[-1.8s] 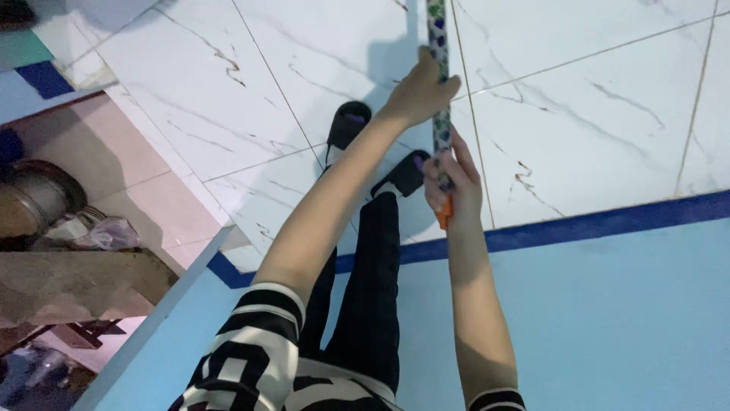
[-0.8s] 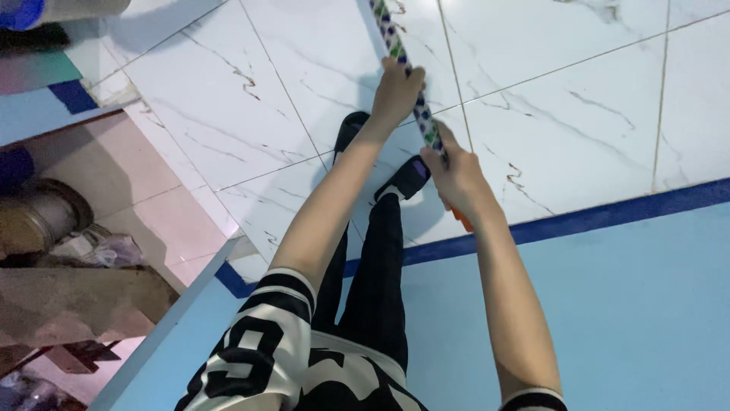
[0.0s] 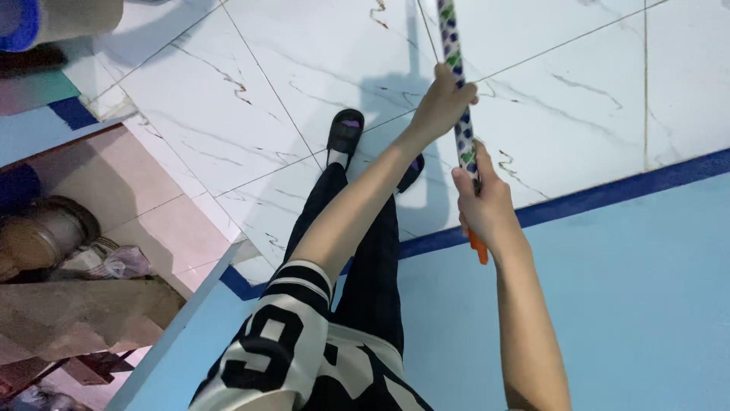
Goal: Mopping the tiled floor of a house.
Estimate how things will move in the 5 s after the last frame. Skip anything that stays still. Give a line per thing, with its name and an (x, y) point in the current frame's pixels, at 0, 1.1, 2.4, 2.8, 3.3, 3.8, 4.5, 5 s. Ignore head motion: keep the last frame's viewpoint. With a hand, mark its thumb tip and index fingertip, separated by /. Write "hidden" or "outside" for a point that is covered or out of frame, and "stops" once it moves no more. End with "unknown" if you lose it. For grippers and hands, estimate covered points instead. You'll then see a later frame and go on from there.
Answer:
string mop with patterned handle: (455, 66) (479, 83) (496, 99) (492, 90) (382, 302) (153, 204) (187, 137) (200, 118)
left hand: (475, 86)/(454, 76) (499, 109)/(481, 106) (524, 122)/(504, 127) (505, 73)/(526, 77) (435, 218)/(465, 215) (256, 168)/(268, 165) (242, 141)/(245, 141) (248, 120)/(238, 116)
right hand: (457, 170)/(474, 137) (484, 198)/(501, 157) (522, 260)/(539, 202) outside/(617, 312) outside outside/(228, 350) (184, 204)/(191, 174) (202, 187)/(213, 164)

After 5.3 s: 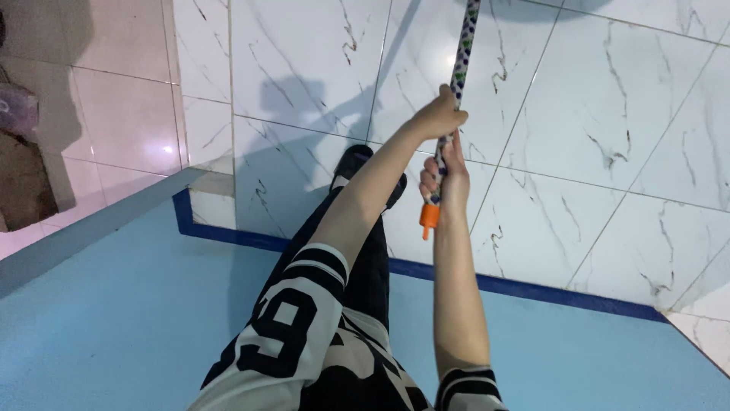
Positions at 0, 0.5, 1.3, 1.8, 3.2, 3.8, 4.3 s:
string mop with patterned handle: (459, 82) (426, 121) (476, 158) (436, 98) (402, 60) (471, 152) (589, 268)
left hand: (464, 112)/(445, 97) (443, 138)/(429, 133) (486, 178)/(472, 171) (445, 103)/(436, 100) (413, 69)/(403, 64) (489, 170)/(483, 177) (601, 237)/(588, 244)
right hand: (452, 143)/(454, 125) (441, 204)/(439, 180) (487, 253)/(483, 225) (444, 168)/(447, 142) (402, 126)/(408, 103) (506, 271)/(494, 252) outside

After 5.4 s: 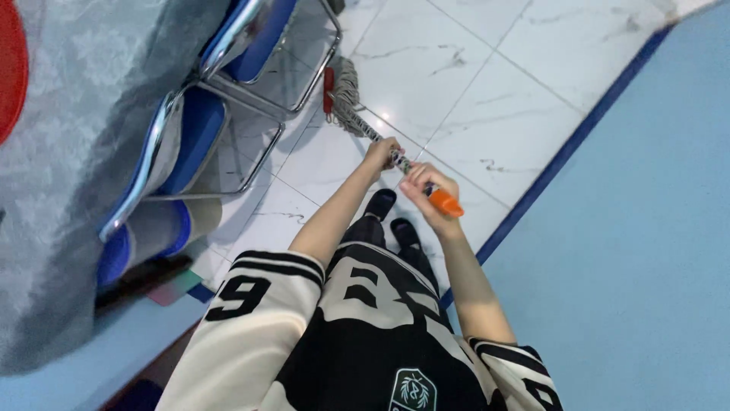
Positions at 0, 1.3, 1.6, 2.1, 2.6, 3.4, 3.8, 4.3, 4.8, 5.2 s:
string mop with patterned handle: (383, 144) (554, 309) (549, 307) (465, 226) (392, 173) (421, 243) (496, 328) (515, 364) (471, 317) (384, 238)
left hand: (399, 144)/(401, 152) (551, 304)/(542, 311) (555, 307)/(544, 313) (474, 223)/(464, 231) (406, 170)/(403, 180) (432, 237)/(424, 246) (499, 324)/(485, 331) (523, 363)/(511, 364) (487, 316)/(475, 322) (402, 230)/(397, 239)
right hand: (402, 184)/(419, 191) (622, 409)/outside outside (539, 309)/(531, 314) (424, 215)/(424, 227) (462, 363)/(453, 343) outside outside outside (439, 323)/(435, 328)

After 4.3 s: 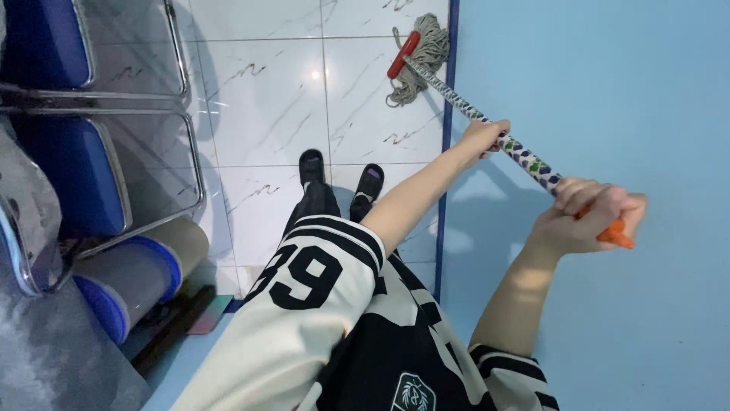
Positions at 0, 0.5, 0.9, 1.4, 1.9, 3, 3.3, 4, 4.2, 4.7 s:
string mop with patterned handle: (484, 122) (418, 115) (287, 104) (212, 111) (300, 157) (487, 183) (443, 170) (257, 154) (220, 175) (255, 211)
left hand: (509, 129)/(499, 139) (449, 114)/(444, 129) (320, 97)/(324, 111) (251, 98)/(253, 111) (330, 146)/(332, 155) (519, 173)/(511, 184) (478, 158)/(471, 171) (295, 132)/(300, 143) (259, 154)/(264, 162) (291, 192)/(294, 198)
right hand: (620, 192)/(602, 206) (556, 155)/(545, 170) (358, 124)/(360, 132) (238, 120)/(252, 135) (357, 199)/(367, 210) (621, 261)/(615, 281) (572, 235)/(569, 256) (311, 181)/(320, 193) (262, 199)/(271, 208) (294, 255)/(306, 261)

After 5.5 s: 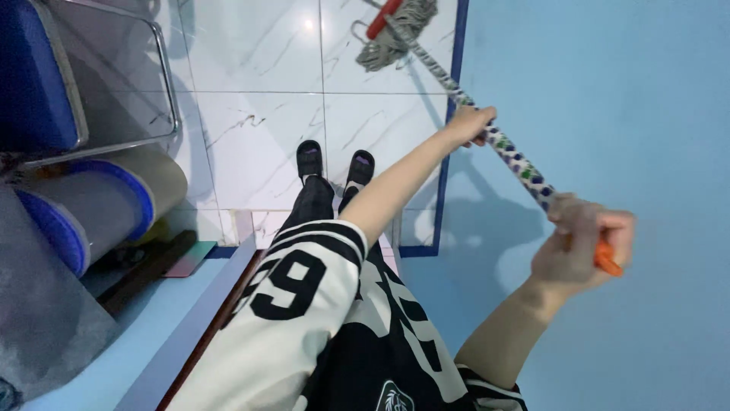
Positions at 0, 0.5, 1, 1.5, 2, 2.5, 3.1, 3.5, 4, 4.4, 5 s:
string mop with patterned handle: (468, 105) (492, 135) (341, 98) (207, 68) (185, 83) (235, 110) (333, 176) (431, 211) (480, 206) (413, 174) (235, 180)
left hand: (494, 113)/(487, 133) (528, 137)/(517, 154) (380, 90)/(379, 110) (253, 55)/(259, 71) (232, 68)/(239, 81) (265, 85)/(270, 92) (360, 146)/(364, 155) (464, 186)/(462, 197) (504, 209)/(497, 221) (434, 168)/(434, 181) (263, 128)/(267, 139)
right hand: (589, 208)/(583, 231) (676, 230)/(670, 246) (462, 136)/(466, 156) (271, 80)/(282, 98) (241, 94)/(253, 112) (305, 136)/(314, 149) (409, 241)/(413, 251) (507, 311)/(502, 323) unknown

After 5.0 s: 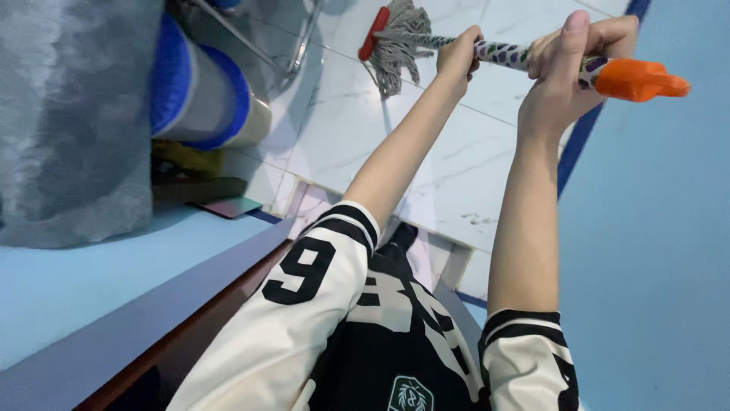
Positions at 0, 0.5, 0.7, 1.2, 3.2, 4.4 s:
string mop with patterned handle: (465, 47) (385, 36) (385, 44) (429, 107) (501, 140) (378, 153)
left hand: (482, 33)/(474, 50) (408, 25)/(404, 44) (411, 36)/(407, 52) (433, 98)/(430, 108) (522, 124)/(516, 142) (399, 130)/(400, 145)
right hand: (578, 25)/(580, 44) outside/(488, 25) (484, 5)/(496, 22) (575, 201)/(568, 197) outside/(709, 241) (567, 182)/(560, 200)

